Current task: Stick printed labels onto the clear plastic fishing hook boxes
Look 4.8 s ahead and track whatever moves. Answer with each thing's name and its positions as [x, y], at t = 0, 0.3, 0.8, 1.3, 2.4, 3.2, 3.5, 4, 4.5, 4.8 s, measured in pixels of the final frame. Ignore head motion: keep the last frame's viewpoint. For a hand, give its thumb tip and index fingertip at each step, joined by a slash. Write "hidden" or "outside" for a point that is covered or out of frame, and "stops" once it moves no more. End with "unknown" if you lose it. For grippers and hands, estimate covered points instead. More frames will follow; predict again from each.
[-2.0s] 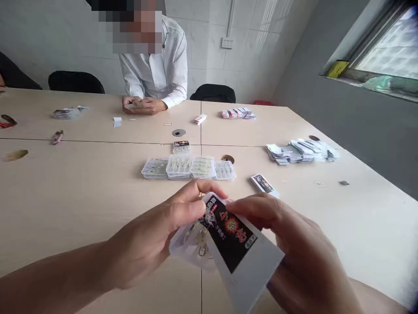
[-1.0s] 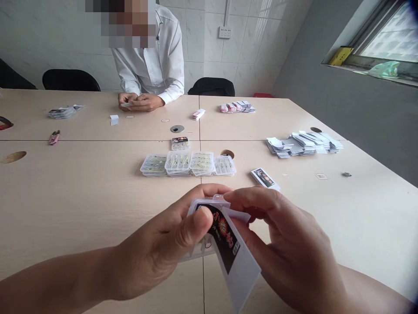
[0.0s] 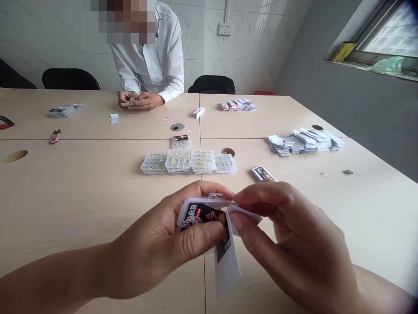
clear plastic fishing hook box: [204, 223] [203, 225] [200, 223] [198, 223] [200, 222] [195, 222] [193, 220] [196, 220] [192, 219] [191, 217]
black printed label sticker: [209, 218] [208, 217] [205, 214] [202, 211] [203, 212] [199, 220] [197, 218] [195, 217] [192, 218] [191, 216]
white label backing paper: [230, 244] [227, 237] [227, 227] [227, 224] [226, 223] [226, 244] [225, 238] [224, 231] stops
left hand: [229, 222]/[240, 210] [224, 219]/[239, 212] [228, 215]/[239, 210] [217, 208]/[234, 209] [225, 211]/[236, 206] [225, 220]/[234, 214] [221, 217]/[231, 214] [220, 219]/[225, 213] [222, 221]/[228, 218] [219, 221]/[224, 216]
right hand: [235, 216]/[242, 221] [236, 217]/[247, 231] [235, 216]/[234, 217] [238, 215]/[227, 215] [230, 211]/[237, 222] [229, 215]/[235, 225] [228, 219]/[232, 224] [233, 221]/[235, 229] [235, 223]/[237, 229] [234, 222]/[238, 233]

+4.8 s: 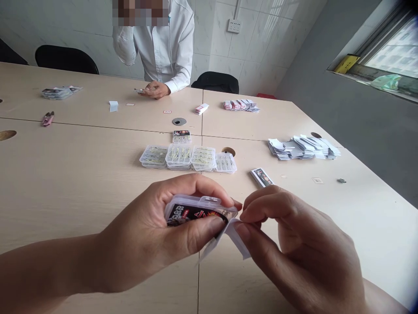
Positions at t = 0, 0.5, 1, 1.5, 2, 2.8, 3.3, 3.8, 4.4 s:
clear plastic fishing hook box: [199, 215] [198, 214] [196, 214] [196, 214] [190, 213] [181, 211] [161, 203] [181, 218] [182, 220]
black printed label sticker: [197, 214] [197, 213] [196, 214] [195, 215] [191, 213] [184, 207] [164, 180] [189, 201] [190, 202]
white label backing paper: [231, 230] [232, 229] [233, 229] [233, 230] [234, 229] [234, 225] [246, 215] [263, 301] [249, 282]
left hand: [228, 221]/[232, 216] [232, 219]/[234, 214] [233, 217]/[231, 213] [229, 222]/[231, 215] [229, 218]/[227, 212] [220, 212]/[219, 207] [187, 156]/[190, 160] [184, 161]/[217, 178] [184, 165]/[218, 180]
right hand: [240, 223]/[246, 234] [242, 225]/[248, 237] [244, 225]/[254, 240] [245, 221]/[250, 231] [246, 218]/[256, 233] [245, 218]/[257, 231] [256, 202]/[264, 216] [255, 246]/[224, 231] [220, 278]/[218, 227]

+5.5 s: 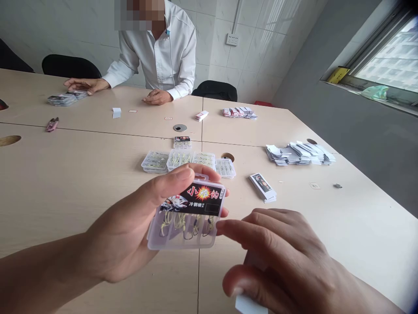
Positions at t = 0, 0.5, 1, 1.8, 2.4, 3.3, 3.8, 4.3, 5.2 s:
clear plastic fishing hook box: [187, 215] [191, 218] [194, 216] [196, 215] [199, 213] [191, 212] [187, 212] stops
black printed label sticker: [193, 198] [196, 204] [200, 203] [202, 200] [204, 203] [194, 203] [190, 203] stops
white label backing paper: [251, 288] [253, 272] [249, 278] [250, 306] [248, 274] [232, 232] [289, 142] [276, 152] [277, 150]
left hand: [191, 166]/[216, 180] [196, 169]/[221, 188] [197, 167]/[221, 185] [211, 179]/[221, 187] [216, 195]/[209, 187] [218, 226]/[214, 239] [193, 203]/[194, 200] [191, 202]/[195, 200] [195, 202]/[197, 201]
right hand: [228, 280]/[219, 228] [230, 250]/[221, 204] [224, 261]/[217, 215] [220, 281]/[212, 237] [230, 240]/[220, 227] [221, 242]/[219, 228] [285, 143]/[288, 140] [273, 157]/[275, 152] [272, 155]/[275, 147]

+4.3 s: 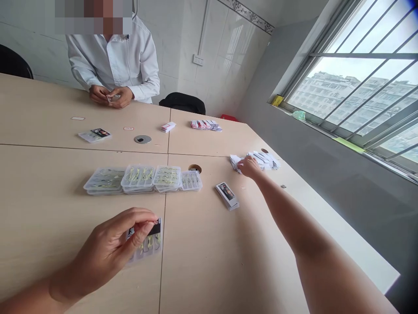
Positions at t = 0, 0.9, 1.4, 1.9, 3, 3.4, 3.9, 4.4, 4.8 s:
clear plastic fishing hook box: [145, 240] [145, 240] [144, 241] [150, 243] [175, 275] [183, 271] [183, 268] [183, 264] [186, 253]
black printed label sticker: [149, 228] [149, 228] [144, 230] [150, 234] [175, 258] [184, 253] [182, 251] [183, 248] [187, 239]
left hand: [150, 227]/[155, 224] [153, 227]/[158, 224] [146, 240]/[145, 218] [147, 244]/[143, 232] [172, 284]/[172, 254] [159, 260]/[173, 246] [169, 258]/[181, 242] [164, 275]/[175, 237] [162, 272]/[167, 221]
right hand: [236, 167]/[237, 162] [234, 166]/[236, 159] [223, 199]/[227, 185] [220, 204]/[224, 185] [193, 309]/[192, 231] [197, 312]/[199, 228] [199, 306]/[195, 246] [197, 293]/[196, 243] [196, 294]/[199, 238]

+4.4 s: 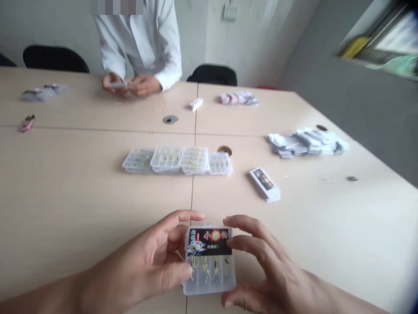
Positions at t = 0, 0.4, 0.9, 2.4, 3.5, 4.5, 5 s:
clear plastic fishing hook box: [210, 259] [209, 238] [169, 185] [127, 134] stops
black printed label sticker: [210, 242] [210, 224] [170, 173] [129, 129] stops
clear plastic fishing hook box: [138, 159] [138, 159] [138, 159] [139, 158] [135, 154] [212, 271] [214, 252]
left hand: [189, 266]/[202, 223] [190, 253]/[193, 204] [153, 215]/[149, 159] [141, 161]/[146, 149] [138, 154]/[142, 144] unknown
right hand: [228, 303]/[226, 240] [225, 299]/[230, 234] [226, 271]/[229, 219] [229, 252]/[223, 216] [231, 254]/[225, 217] [243, 280]/[216, 229] [240, 248]/[228, 212]

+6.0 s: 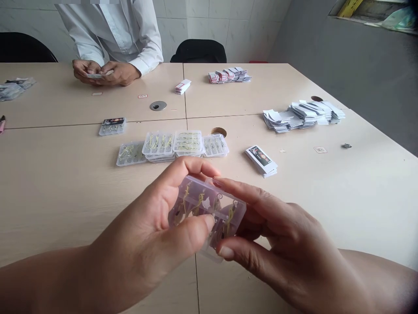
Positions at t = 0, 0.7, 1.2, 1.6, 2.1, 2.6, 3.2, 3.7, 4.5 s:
clear plastic fishing hook box: [207, 215] [208, 215] [207, 217] [207, 217] [207, 217] [207, 217] [205, 214] [206, 207] [220, 228]
left hand: [219, 213]/[221, 181] [216, 221]/[215, 187] [214, 217]/[215, 191] [215, 216]/[215, 191] [210, 219]/[215, 188] [212, 215]/[215, 188] [210, 213]/[218, 185] [213, 214]/[217, 157] [228, 270]/[224, 205]
right hand: [215, 250]/[209, 182] [211, 251]/[202, 181] [213, 249]/[206, 183] [212, 251]/[207, 182] [211, 253]/[206, 183] [212, 251]/[205, 183] [212, 245]/[203, 175] [222, 221]/[213, 176] [240, 217]/[229, 184]

